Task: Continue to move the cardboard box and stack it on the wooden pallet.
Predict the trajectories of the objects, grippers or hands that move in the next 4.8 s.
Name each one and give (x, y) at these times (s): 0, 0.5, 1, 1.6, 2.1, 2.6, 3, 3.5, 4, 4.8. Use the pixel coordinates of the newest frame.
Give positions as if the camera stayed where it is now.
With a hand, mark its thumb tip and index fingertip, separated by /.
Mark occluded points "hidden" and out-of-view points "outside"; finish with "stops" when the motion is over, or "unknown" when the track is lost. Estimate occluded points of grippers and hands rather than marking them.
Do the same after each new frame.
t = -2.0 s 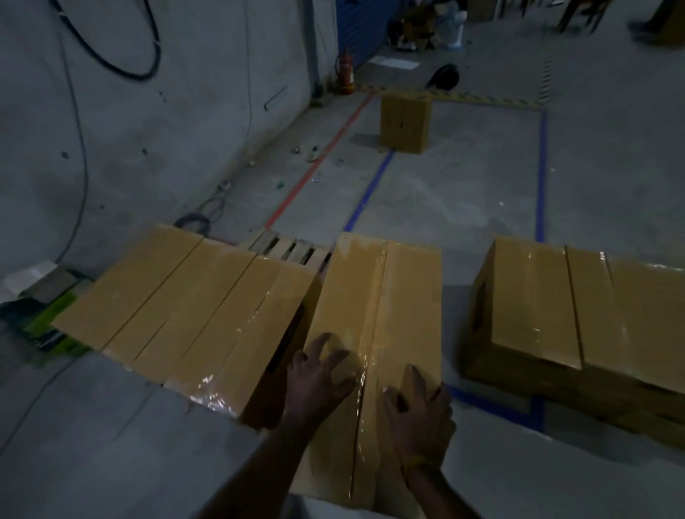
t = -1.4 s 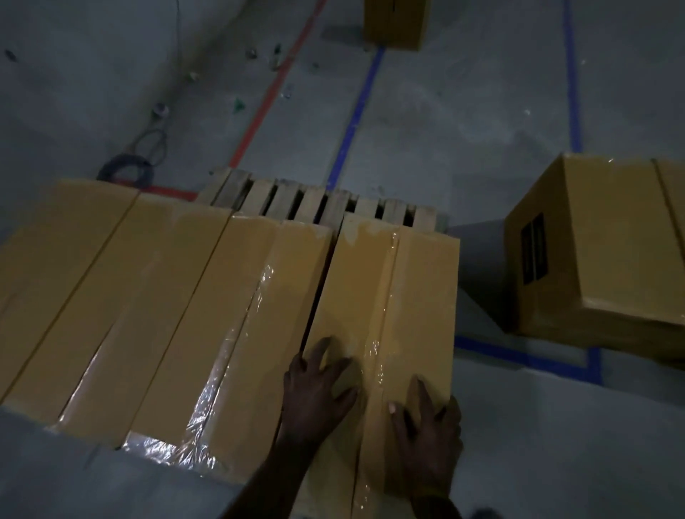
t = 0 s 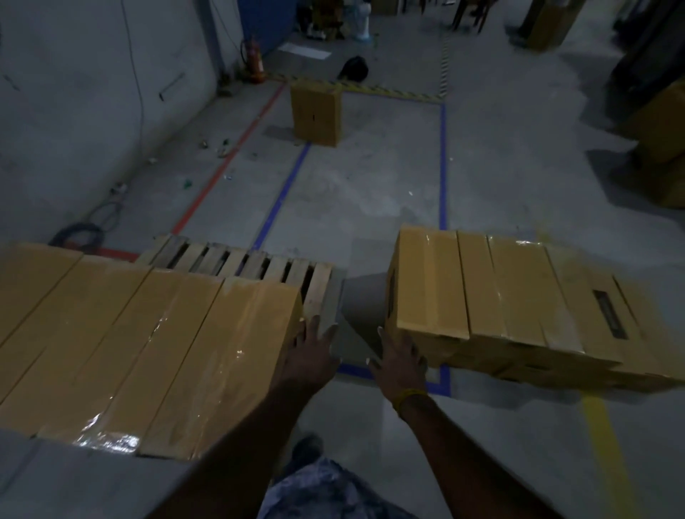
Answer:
left hand: (340, 354)/(333, 319) (363, 273)/(361, 245) (390, 206)/(390, 185) (451, 178)/(458, 165) (474, 168)/(490, 165) (475, 182)/(496, 187) (451, 196)/(473, 206) (450, 214)/(465, 227) (441, 251)/(454, 264) (437, 262)/(447, 276)
right hand: (367, 359)/(382, 327) (386, 276)/(400, 254) (401, 213)/(416, 199) (459, 183)/(476, 174) (483, 176)/(504, 181) (482, 186)/(504, 197) (436, 209)/(445, 228) (427, 221)/(421, 239) (424, 249)/(413, 262) (420, 259)/(410, 271)

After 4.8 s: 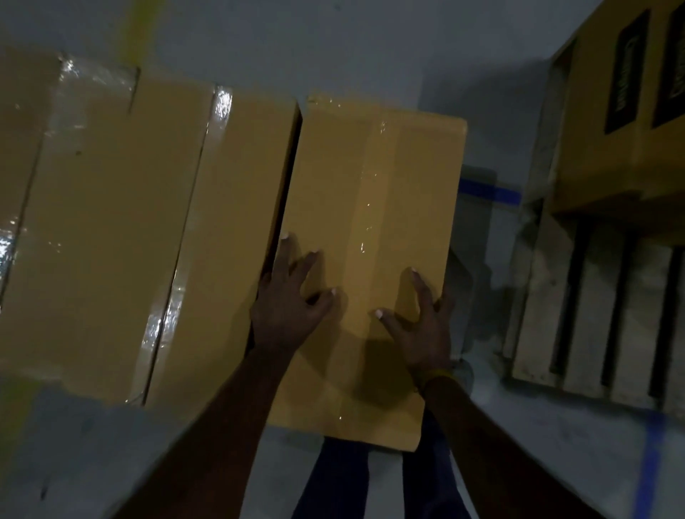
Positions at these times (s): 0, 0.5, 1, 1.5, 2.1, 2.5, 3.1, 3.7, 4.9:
long taped cardboard box: (364, 268) (400, 281) (672, 459) hidden hidden hidden hidden outside outside
left hand: (338, 291)/(317, 252) (420, 286)/(370, 241) unknown
right hand: (379, 310)/(415, 269) (459, 276)/(482, 228) unknown

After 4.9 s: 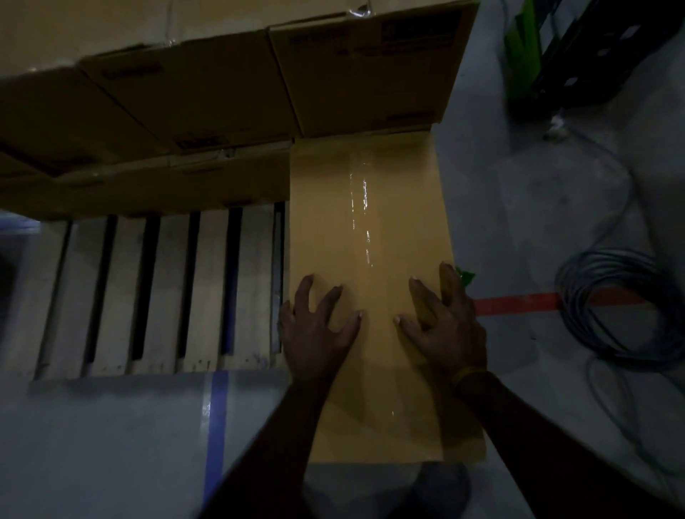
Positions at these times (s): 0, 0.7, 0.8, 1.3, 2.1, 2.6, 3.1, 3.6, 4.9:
long taped cardboard box: (377, 294) (359, 282) stops
left hand: (360, 315)/(336, 289) (350, 309)/(324, 265) (342, 311)/(314, 258) unknown
right hand: (399, 319)/(414, 278) (387, 307)/(405, 255) (377, 302)/(395, 243) unknown

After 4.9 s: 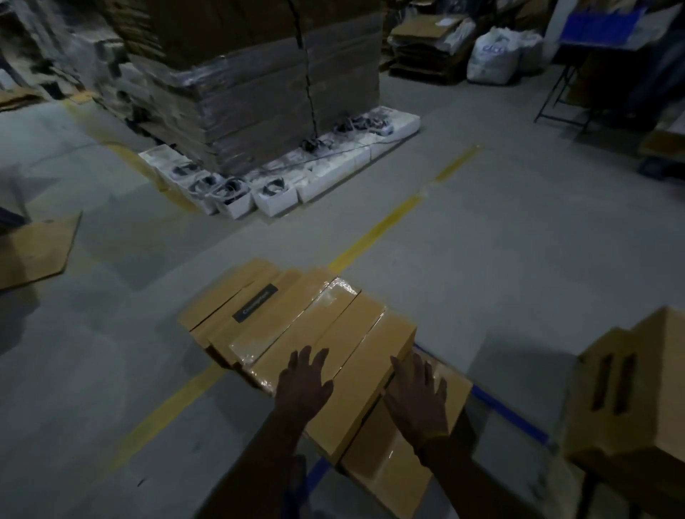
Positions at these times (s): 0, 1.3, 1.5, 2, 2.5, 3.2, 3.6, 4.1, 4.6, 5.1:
long taped cardboard box: (348, 369) (358, 376) (353, 380) (367, 390) (415, 375) outside outside hidden hidden outside
left hand: (332, 380)/(323, 346) (335, 365)/(336, 348) (339, 365)/(336, 349) (360, 382)/(350, 366) (401, 408)/(392, 385) outside unknown
right hand: (387, 386)/(399, 352) (344, 382)/(367, 370) (346, 378)/(370, 369) (371, 387)/(390, 382) (417, 420)/(434, 410) outside unknown

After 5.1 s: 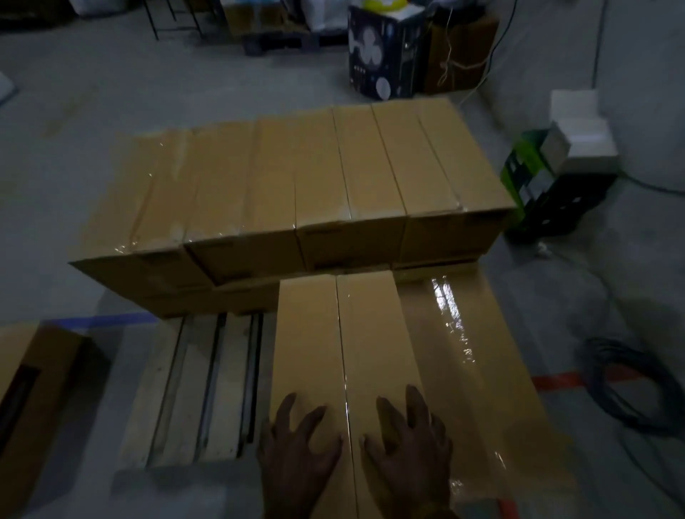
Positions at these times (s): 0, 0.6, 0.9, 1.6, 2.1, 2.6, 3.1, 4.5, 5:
long taped cardboard box: (348, 396) (358, 398) (360, 385) (368, 359) stops
left hand: (346, 438)/(327, 409) (355, 398)/(340, 380) (358, 403)/(343, 375) (242, 493)/(225, 436) outside unknown
right hand: (364, 437)/(378, 396) (370, 401)/(383, 369) (367, 407)/(381, 365) (300, 499)/(323, 428) outside unknown

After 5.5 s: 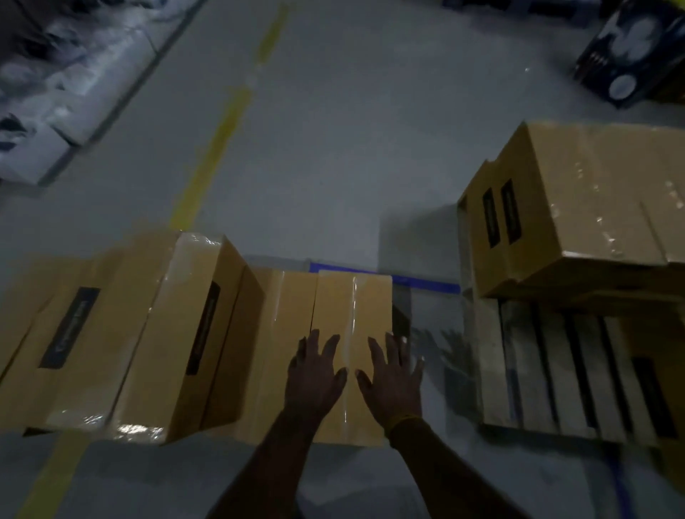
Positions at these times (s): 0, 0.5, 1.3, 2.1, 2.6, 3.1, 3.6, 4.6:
long taped cardboard box: (352, 353) (352, 353) (358, 353) (449, 383) outside outside outside outside
left hand: (345, 365)/(334, 330) (342, 369)/(334, 346) (350, 371)/(338, 349) (464, 410)/(436, 381) outside unknown
right hand: (358, 367)/(374, 334) (356, 372)/(366, 350) (361, 378)/(382, 351) (481, 409)/(491, 374) outside unknown

